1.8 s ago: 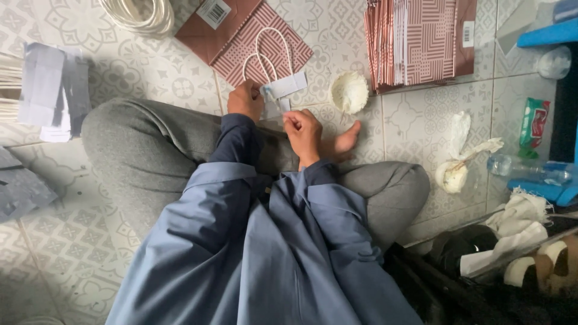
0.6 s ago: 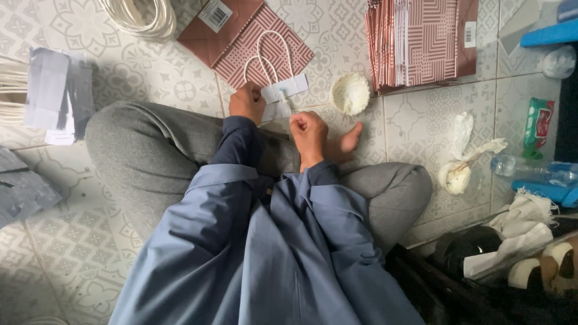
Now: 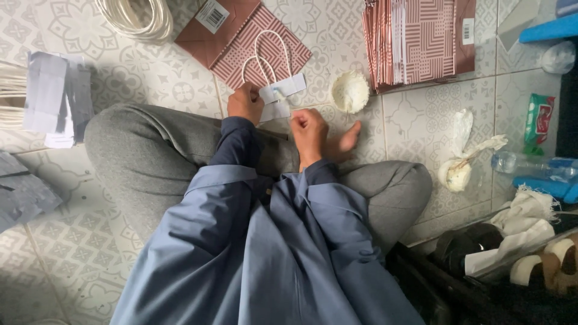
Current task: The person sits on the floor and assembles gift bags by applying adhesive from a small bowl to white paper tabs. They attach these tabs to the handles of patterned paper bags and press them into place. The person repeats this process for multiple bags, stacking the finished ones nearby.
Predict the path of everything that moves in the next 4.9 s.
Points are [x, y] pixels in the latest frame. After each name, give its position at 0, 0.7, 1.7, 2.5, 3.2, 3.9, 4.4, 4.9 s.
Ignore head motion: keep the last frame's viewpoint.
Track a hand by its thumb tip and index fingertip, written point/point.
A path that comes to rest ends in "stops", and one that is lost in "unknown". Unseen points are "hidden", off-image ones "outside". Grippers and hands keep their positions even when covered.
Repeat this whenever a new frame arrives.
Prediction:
white cord handle with paper tab: [279, 75] [279, 75] [279, 75] [279, 76] [313, 53] [319, 53] stops
small glue brush: [286, 104] [285, 103] [297, 99] [295, 102] [365, 96] [356, 97] [357, 96] [379, 98]
left hand: [258, 99]/[257, 92] [257, 99]/[257, 92] [257, 99]/[257, 92] [257, 99]/[257, 93] [305, 78]/[299, 64] [347, 106]/[332, 64] [346, 107]/[335, 64] [333, 112]/[332, 71]
right hand: [295, 119]/[295, 117] [295, 118]/[293, 117] [295, 117]/[294, 115] [302, 118]/[301, 116] [374, 108]/[373, 104] [359, 104]/[358, 101] [367, 103]/[364, 100] [387, 106]/[385, 101]

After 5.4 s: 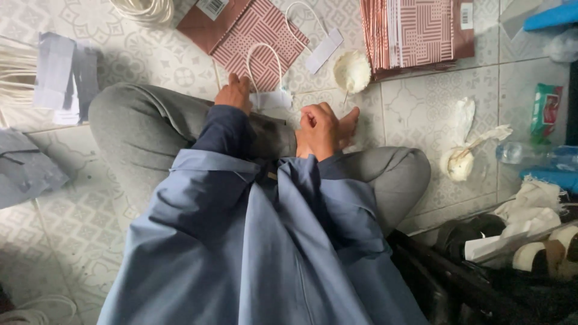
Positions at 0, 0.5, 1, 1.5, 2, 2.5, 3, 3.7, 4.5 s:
white cord handle with paper tab: [268, 88] [271, 81] [266, 67] stops
small glue brush: [298, 108] [296, 97] [281, 89] [293, 76] [281, 88] [270, 99] [284, 81] [279, 85] [277, 97]
left hand: [245, 102]/[244, 88] [250, 90]/[249, 90] [252, 84]/[254, 81] [251, 84]/[253, 81] [253, 87]/[255, 84] [248, 86]/[252, 82] [248, 87]/[252, 83] [250, 84]/[255, 81] [251, 83]/[255, 80]
right hand: [304, 115]/[303, 110] [308, 114]/[306, 109] [288, 102]/[287, 99] [302, 92]/[301, 89] [295, 100]/[293, 96] [277, 112]/[275, 109] [290, 96]/[289, 94] [286, 102]/[285, 101] [292, 105]/[290, 103]

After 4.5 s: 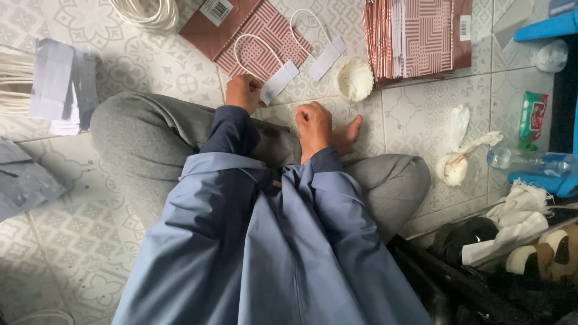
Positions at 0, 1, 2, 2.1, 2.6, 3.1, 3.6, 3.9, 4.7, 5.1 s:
white cord handle with paper tab: [271, 72] [271, 74] [279, 59] [281, 57] [289, 55] [333, 90] [385, 99] [346, 87] [283, 84] [278, 89]
small glue brush: [284, 105] [294, 90] [371, 86] [370, 86] [366, 82] [358, 82] [352, 82] stops
left hand: [255, 89]/[259, 85] [257, 91]/[259, 90] [261, 81]/[266, 75] [262, 78]/[267, 72] [274, 76]/[274, 70] [305, 107]/[307, 102] [285, 98]/[278, 50] [261, 93]/[264, 57] [257, 70]/[263, 60] [259, 78]/[263, 64]
right hand: [299, 113]/[296, 111] [301, 106]/[299, 105] [380, 95]/[378, 88] [381, 96]/[376, 88] [371, 99]/[379, 91] [346, 87]/[358, 62] [382, 86]/[376, 76] [366, 92]/[359, 86] [306, 78]/[304, 74] [291, 83]/[292, 78]

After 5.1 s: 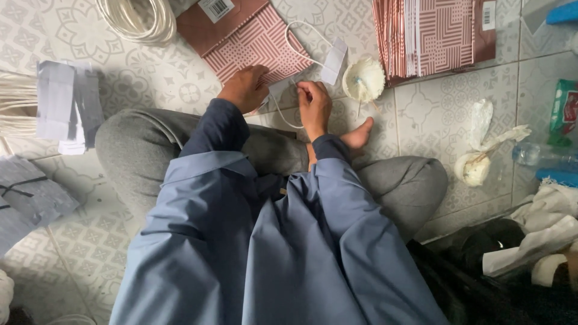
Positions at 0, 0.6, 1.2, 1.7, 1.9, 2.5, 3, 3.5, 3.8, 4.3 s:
left hand: [264, 87]/[268, 71] [264, 91]/[267, 75] [265, 92]/[267, 76] [265, 92]/[268, 76] [265, 93]/[267, 77] [266, 94]/[269, 78] [266, 95]/[271, 79] [268, 95]/[271, 79] [266, 97]/[268, 83] [267, 95]/[268, 90]

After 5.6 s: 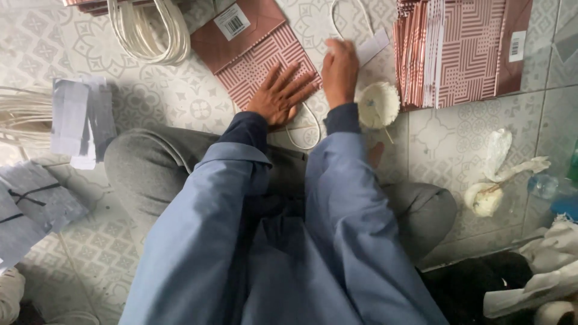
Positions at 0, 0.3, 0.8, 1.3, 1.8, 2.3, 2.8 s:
white cord handle with paper tab: [363, 40] [358, 44] [358, 44] [358, 44] [354, 47] [402, 37] [325, 136]
left hand: [295, 107]/[318, 84] [298, 106]/[317, 84] [306, 106]/[317, 82] [238, 69]/[241, 35] [287, 117]/[285, 107] [267, 104]/[274, 98] [261, 113]/[267, 89]
right hand: [333, 54]/[326, 41] [315, 83]/[318, 73] [315, 75]/[322, 71] [284, 100]/[280, 88] [365, 17]/[381, 10] [381, 63]/[412, 53] [343, 151]/[343, 147]

